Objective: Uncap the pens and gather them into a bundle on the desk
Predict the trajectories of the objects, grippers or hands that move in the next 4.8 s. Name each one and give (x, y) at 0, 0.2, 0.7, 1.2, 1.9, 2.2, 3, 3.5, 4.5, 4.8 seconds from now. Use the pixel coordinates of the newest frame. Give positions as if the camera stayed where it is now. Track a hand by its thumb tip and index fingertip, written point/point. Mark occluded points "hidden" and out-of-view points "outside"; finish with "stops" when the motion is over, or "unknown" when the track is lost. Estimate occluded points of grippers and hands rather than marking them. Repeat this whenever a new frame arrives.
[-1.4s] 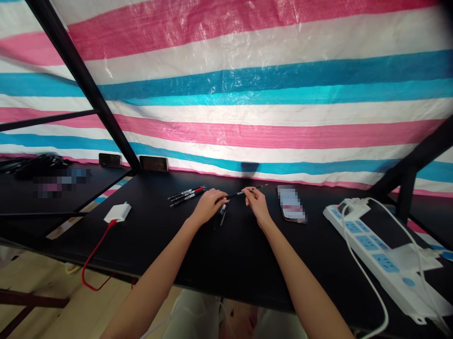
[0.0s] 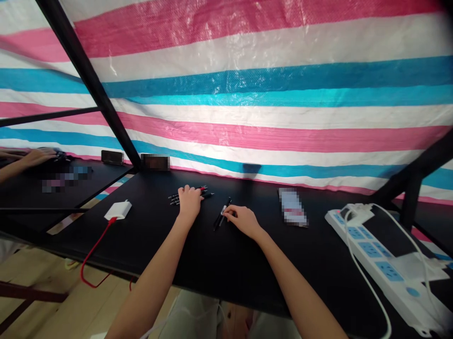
black pen: (202, 197) (200, 195) (186, 199) stops
black pen: (222, 212) (222, 212) (226, 202) (222, 199) (227, 199) (229, 199) stops
thin pen refill: (222, 219) (222, 219) (231, 214) (240, 204) (251, 194) (254, 194) (253, 189) (257, 191) stops
left hand: (202, 196)/(200, 196) (199, 196)/(197, 192) (226, 205)/(218, 207) (223, 201)/(219, 202) (230, 202)/(229, 202) stops
right hand: (226, 214)/(224, 216) (225, 214)/(224, 216) (232, 219)/(236, 219) (249, 214)/(251, 217) (246, 194)/(244, 194) (249, 192)/(248, 194) stops

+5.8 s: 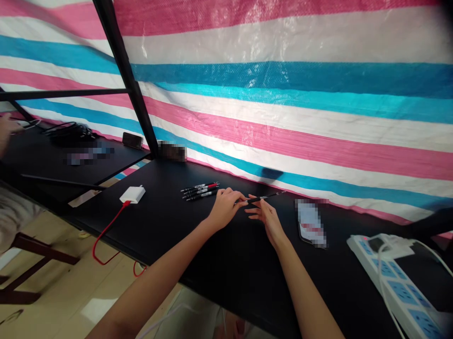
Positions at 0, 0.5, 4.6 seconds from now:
black pen: (249, 201) (231, 197) (239, 215)
thin pen refill: (270, 196) (241, 196) hidden
left hand: (247, 203)/(246, 203) (232, 197)/(228, 197) (245, 273)/(253, 246)
right hand: (261, 200)/(251, 197) (264, 201)/(257, 201) (256, 212)/(248, 210)

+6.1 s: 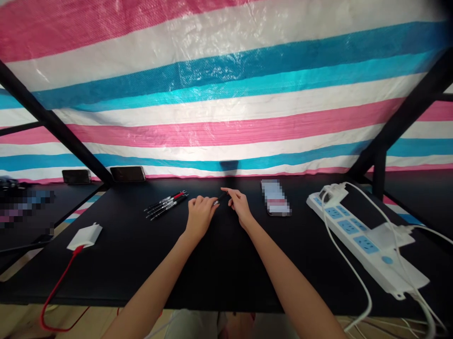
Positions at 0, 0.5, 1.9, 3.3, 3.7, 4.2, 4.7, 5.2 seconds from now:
black pen: (166, 208) (166, 208) (171, 207) (205, 199) (215, 221) stops
black pen: (218, 199) (196, 191) (218, 217) stops
black pen: (162, 207) (162, 207) (162, 207) (162, 207) (162, 207) (163, 207) (194, 197) (209, 202)
thin pen refill: hidden hidden hidden (237, 206) (225, 218) stops
thin pen refill: hidden (245, 195) (222, 220) stops
left hand: (218, 205)/(218, 200) (200, 195)/(199, 198) (181, 202)/(174, 200) (208, 201)/(204, 205) (216, 206)/(211, 215) (174, 203)/(171, 199) (197, 198)/(195, 192) (211, 203)/(212, 199)
right hand: (231, 190)/(223, 190) (249, 182)/(244, 190) (223, 202)/(220, 201) (245, 185)/(242, 193) (228, 199)/(227, 202) (229, 200)/(225, 201) (227, 196)/(223, 195) (224, 194)/(225, 192)

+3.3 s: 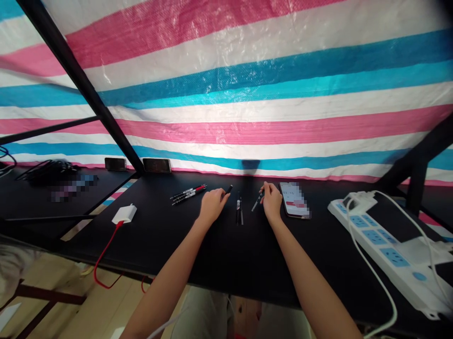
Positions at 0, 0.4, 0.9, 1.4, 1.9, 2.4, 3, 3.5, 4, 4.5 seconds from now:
black pen: (226, 192) (234, 214) stops
black pen: (187, 197) (187, 197) (189, 196) (219, 189) (236, 193) (225, 192) (231, 213) (227, 214) stops
red pen: (191, 192) (191, 192) (191, 192) (191, 192) (191, 192) (191, 192) (191, 192) (192, 190) (232, 198) (232, 195)
thin pen refill: (257, 202) (244, 212) stops
thin pen refill: hidden hidden hidden hidden hidden (258, 188) (246, 212) (246, 216) stops
left hand: (229, 194)/(224, 198) (236, 200)/(230, 208) (197, 194)/(194, 190) (218, 191)/(216, 185) (232, 196)/(233, 193) (224, 195)/(221, 195) (232, 202)/(229, 208) (195, 193)/(194, 190) (229, 196)/(229, 192) (231, 199)/(228, 200)
right hand: (266, 183)/(261, 190) (247, 195)/(245, 198) (248, 196)/(244, 197) (247, 192)/(242, 191) (245, 189)/(245, 188) (275, 179)/(272, 185) (246, 195)/(245, 199) (246, 198)/(243, 196) (244, 191)/(243, 188) (242, 196)/(238, 195)

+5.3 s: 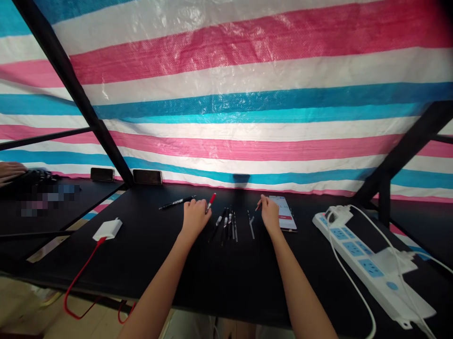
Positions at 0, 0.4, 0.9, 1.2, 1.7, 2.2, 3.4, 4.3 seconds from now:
red pen: (210, 204) (219, 218) (221, 217) (221, 217) (225, 221) hidden hidden (221, 211)
thin pen refill: (258, 207) (262, 218) (268, 233) (255, 229) hidden hidden hidden hidden
left hand: (210, 209)/(207, 211) (222, 219)/(213, 225) (222, 219)/(215, 224) (224, 219)/(217, 225) (227, 217)/(222, 222) (236, 228)/(240, 215) (229, 221)/(231, 220) (230, 222)/(223, 205)
right hand: (263, 195)/(256, 205) (251, 206)/(254, 212) (266, 217)/(269, 218) (252, 219)/(255, 220) (240, 217)/(243, 221) (241, 219)/(245, 220) (233, 220)/(242, 213) (237, 217)/(235, 210)

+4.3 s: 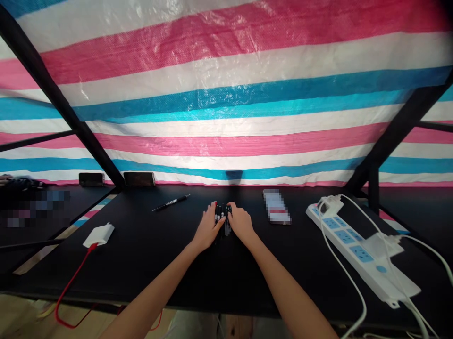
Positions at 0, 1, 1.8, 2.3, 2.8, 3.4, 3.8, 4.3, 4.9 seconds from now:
black pen: (171, 202) (176, 202) (220, 203) (201, 208) (209, 214) (210, 213) (210, 214) (208, 211) (209, 201)
thin pen refill: hidden hidden (236, 195) (244, 218) (240, 218) (235, 218) (237, 218) (238, 219) (239, 208)
left hand: (223, 219)/(217, 203) (174, 202)/(173, 204) (216, 209)/(218, 203) (201, 212)/(195, 214) (210, 210)/(204, 215) (211, 211)/(206, 214) (208, 208)/(203, 210) (208, 215)/(204, 216) (207, 205)/(206, 204)
right hand: (231, 213)/(229, 206) (233, 209)/(230, 206) (242, 194)/(238, 193) (240, 203)/(239, 202) (232, 207)/(233, 199) (235, 209)/(232, 204) (239, 211)/(241, 213) (239, 213)/(240, 214) unknown

